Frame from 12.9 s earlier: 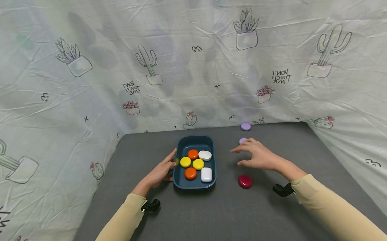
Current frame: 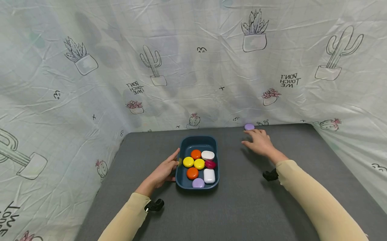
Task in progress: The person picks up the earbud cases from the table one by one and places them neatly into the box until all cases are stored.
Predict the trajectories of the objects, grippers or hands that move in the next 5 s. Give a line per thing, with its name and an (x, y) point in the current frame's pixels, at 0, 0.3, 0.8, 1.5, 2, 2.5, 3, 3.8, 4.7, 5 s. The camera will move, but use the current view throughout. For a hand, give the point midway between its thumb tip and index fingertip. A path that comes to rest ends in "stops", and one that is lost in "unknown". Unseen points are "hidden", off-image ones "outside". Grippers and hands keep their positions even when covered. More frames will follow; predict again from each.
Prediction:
round lavender earbud case: (249, 127) (249, 127) (250, 129) (250, 129) (250, 135) (249, 145) (250, 157) stops
right hand: (242, 137) (245, 135) (243, 134) (244, 134) (246, 141) (247, 155) (249, 168) (249, 159) stops

